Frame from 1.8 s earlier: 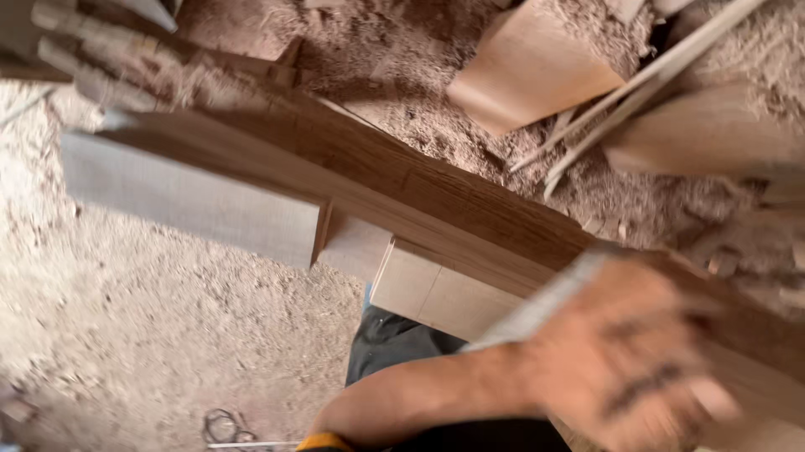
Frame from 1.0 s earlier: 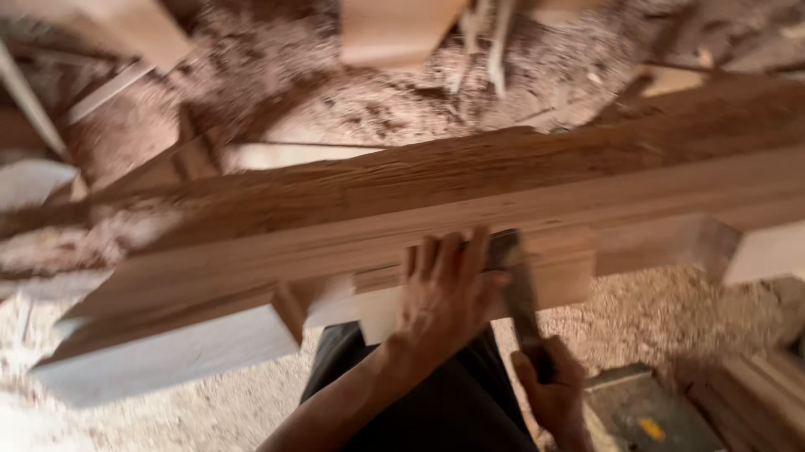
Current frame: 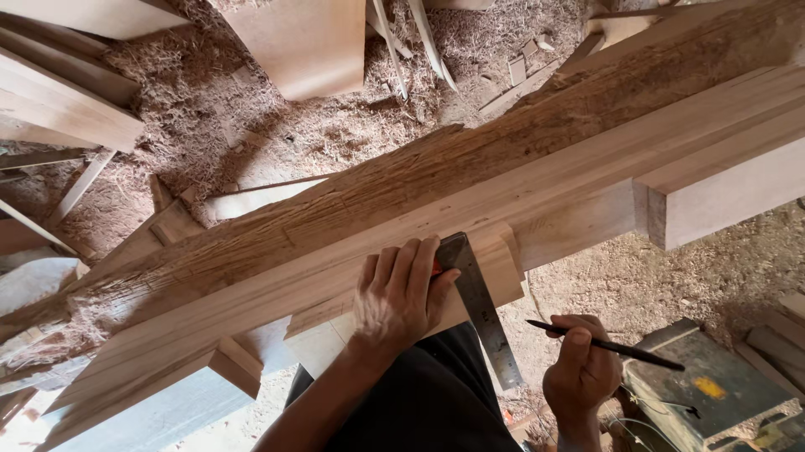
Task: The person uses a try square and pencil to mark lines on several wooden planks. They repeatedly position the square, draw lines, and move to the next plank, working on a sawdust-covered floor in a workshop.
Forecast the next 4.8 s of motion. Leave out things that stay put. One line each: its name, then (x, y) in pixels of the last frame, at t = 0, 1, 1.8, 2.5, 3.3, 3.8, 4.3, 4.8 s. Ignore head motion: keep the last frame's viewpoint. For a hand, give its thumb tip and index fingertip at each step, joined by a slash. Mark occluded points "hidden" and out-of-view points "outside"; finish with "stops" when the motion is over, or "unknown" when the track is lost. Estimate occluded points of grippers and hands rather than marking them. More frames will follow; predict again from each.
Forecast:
steel try square with orange handle: (470, 284) (472, 288) (488, 292) (542, 238) (490, 308) (438, 364) (440, 274) (460, 261)
black pencil: (606, 345) (551, 358) (559, 299) (616, 278) (588, 325) (716, 385) (512, 297) (505, 305)
short pale plank with brown edge stain: (409, 304) (409, 304) (409, 304) (372, 346) (321, 321) stops
left hand: (457, 271)/(431, 235) (460, 273)/(433, 236) (459, 328)/(421, 272) outside/(411, 414) (388, 403)/(410, 370) (480, 422)/(465, 360) (478, 340)/(461, 309) (452, 341)/(464, 299)
right hand: (581, 326)/(560, 319) (526, 323)/(518, 311) (509, 324)/(539, 292) (552, 281)/(571, 260) (537, 321)/(534, 299) (654, 360)/(650, 342) (487, 310)/(476, 311) (483, 309)/(469, 311)

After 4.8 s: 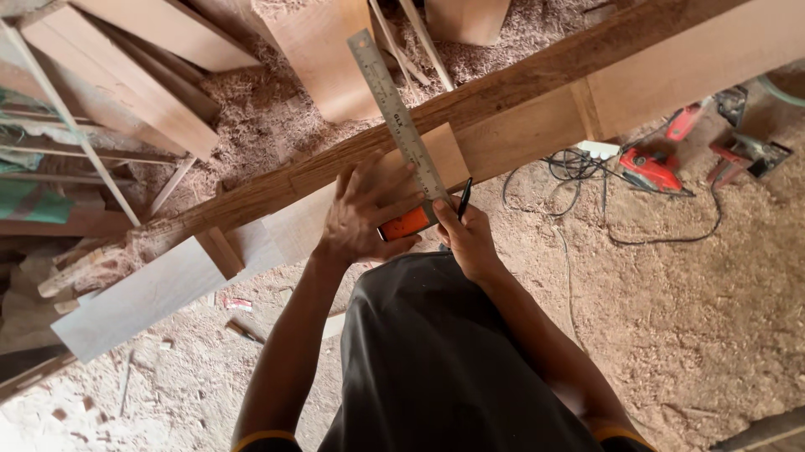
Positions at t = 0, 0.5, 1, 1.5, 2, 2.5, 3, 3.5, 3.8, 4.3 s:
steel try square with orange handle: (416, 156) (418, 152) (416, 149) (413, 139) (404, 168) (345, 196) (328, 186) stops
black pencil: (463, 205) (463, 202) (510, 186) (483, 201) (500, 105) (380, 128) (382, 116) (381, 123) (383, 121) (315, 168)
left hand: (416, 246)/(423, 197) (421, 243)/(423, 196) (421, 241)/(425, 194) (422, 241)/(429, 190) (420, 249)/(399, 227) (377, 245)/(386, 241) (364, 210)/(367, 202) (365, 215)/(371, 205) stops
right hand: (439, 202)/(431, 215) (441, 199)/(438, 219) (499, 166)/(481, 177) (462, 194)/(458, 181) (473, 105)/(461, 107) (370, 134)/(377, 153) (369, 115)/(377, 136) (369, 123)/(379, 143) (371, 122)/(380, 140) (311, 196)/(326, 194)

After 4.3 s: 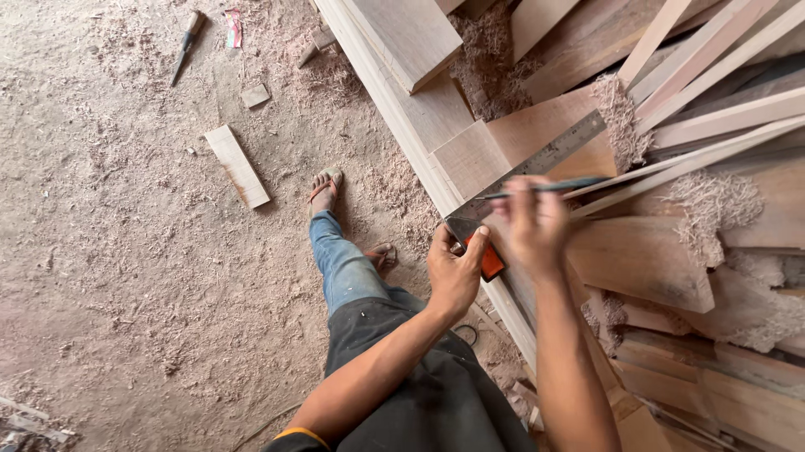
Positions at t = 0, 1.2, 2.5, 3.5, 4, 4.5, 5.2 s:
steel try square with orange handle: (501, 188) (489, 165) (488, 278) (493, 198) (485, 176) (477, 180) (426, 215)
black pencil: (543, 188) (569, 192) (598, 291) (559, 248) (554, 230) (547, 236) (496, 152)
left hand: (483, 230)/(476, 229) (472, 206)/(473, 209) (491, 296)/(475, 272) (556, 250)/(560, 220) (568, 232)/(555, 199) (566, 228)/(556, 196) (531, 238)/(532, 218)
right hand: (515, 186)/(504, 195) (562, 178)/(541, 174) (600, 254)/(590, 227) (538, 245)/(548, 220) (529, 227)/(542, 200) (525, 233)/(535, 206) (474, 146)/(474, 151)

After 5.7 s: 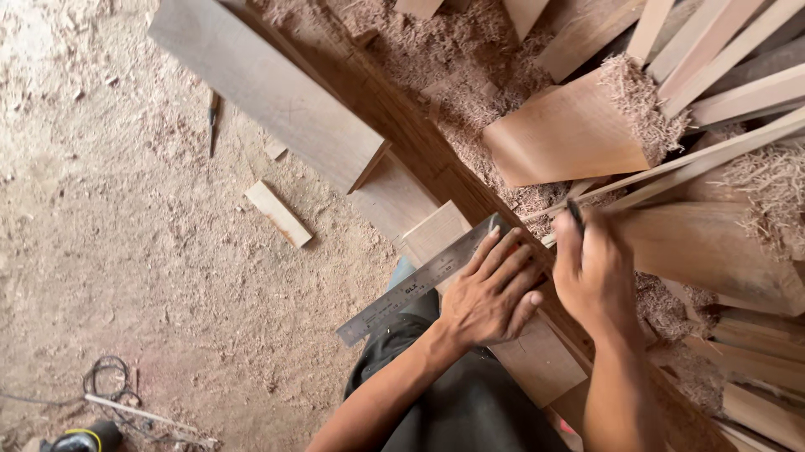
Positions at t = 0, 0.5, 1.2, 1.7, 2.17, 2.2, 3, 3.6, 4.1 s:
steel try square with orange handle: (443, 264) (462, 288) (461, 286) (457, 287) (453, 287) (445, 293) (459, 289) (487, 321) (530, 362)
black pencil: (575, 216) (566, 302) (554, 309) (548, 311) (550, 276) (521, 277) (675, 418) (542, 442) outside
left hand: (541, 292)/(540, 257) (559, 339)/(560, 284) (553, 338)/(548, 291) (552, 333)/(549, 288) (535, 322)/(537, 284) (532, 318)/(533, 283) (589, 303)/(577, 281) (558, 297)/(561, 279) (529, 338)/(557, 310)
right hand: (559, 224)/(554, 223) (539, 317)/(540, 285) (534, 318)/(547, 278) (533, 321)/(546, 286) (528, 286)/(515, 280) (493, 289)/(484, 282) (652, 400)/(635, 393) (434, 367)/(432, 391) (475, 437)/(475, 437)

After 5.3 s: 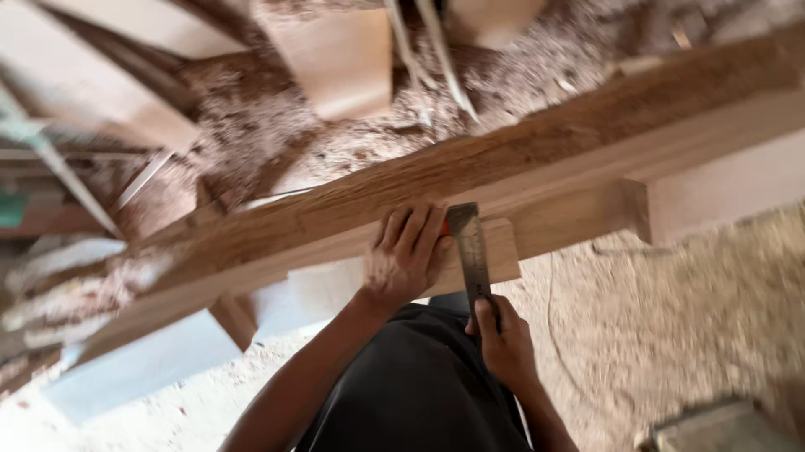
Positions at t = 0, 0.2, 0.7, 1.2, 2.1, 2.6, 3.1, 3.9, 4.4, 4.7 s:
steel try square with orange handle: (472, 249) (507, 198) (517, 187) (421, 241) (536, 197) (592, 204) (519, 269) (442, 233) (448, 219) (448, 220)
black pencil: (538, 286) (537, 277) (580, 240) (510, 267) (602, 265) (650, 281) (582, 285) (500, 290) (495, 279) (498, 280)
short pinkish wooden plank: (405, 271) (394, 270) (396, 387) (328, 382) (341, 370) stops
short pale wooden plank: (141, 367) (141, 367) (141, 367) (141, 367) (163, 345) (406, 285) (425, 333) (396, 269) stops
left hand: (449, 234)/(441, 199) (434, 272)/(421, 230) (378, 436)/(380, 393) outside (265, 295)/(238, 249) (430, 249)/(450, 217) (408, 359)/(424, 279) (457, 308)/(455, 270) (452, 318)/(461, 271) (454, 316)/(463, 270)
right hand: (488, 301)/(481, 310) (514, 268)/(503, 283) (546, 241)/(545, 249) (477, 277)/(489, 281) (565, 258)/(557, 269) (608, 275)/(597, 277) (559, 327)/(565, 314) (470, 291)/(452, 278) (467, 278)/(451, 269) (473, 279)/(454, 266)

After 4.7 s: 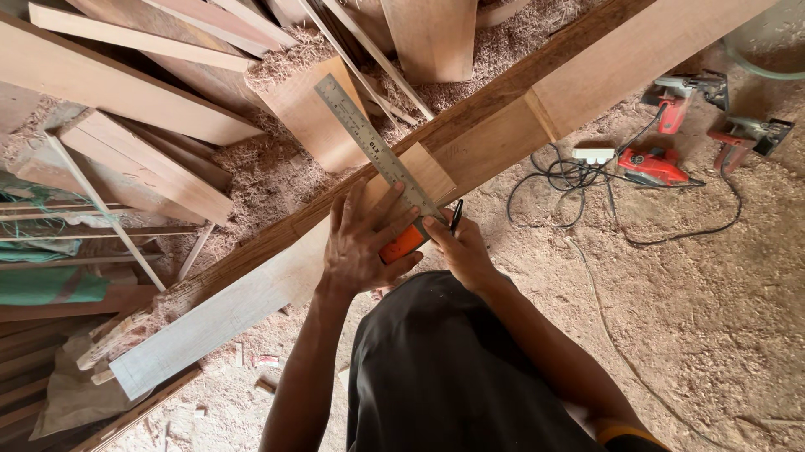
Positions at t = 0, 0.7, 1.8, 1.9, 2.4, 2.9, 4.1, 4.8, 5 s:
steel try square with orange handle: (391, 168) (389, 164) (324, 272) (323, 266) (319, 215) (317, 221) (302, 217) (289, 240) (290, 240)
black pencil: (455, 218) hidden (453, 151) (414, 179) (364, 192) (362, 196) (344, 272) (308, 175) (306, 178)
left hand: (421, 259)/(416, 210) (421, 259)/(418, 209) (345, 322)/(344, 313) (363, 313)/(360, 307) (366, 233)/(362, 230) (360, 238)/(363, 230) (355, 240)/(351, 238) (333, 253)/(338, 245) (332, 252)/(336, 246)
right hand: (428, 219)/(414, 217) (461, 201)/(447, 206) (438, 157)/(449, 172) (407, 188)/(418, 184) (370, 196)/(368, 178) (367, 199)/(369, 183) (324, 282)/(327, 266) (295, 175)/(311, 190) (294, 181)/(310, 194)

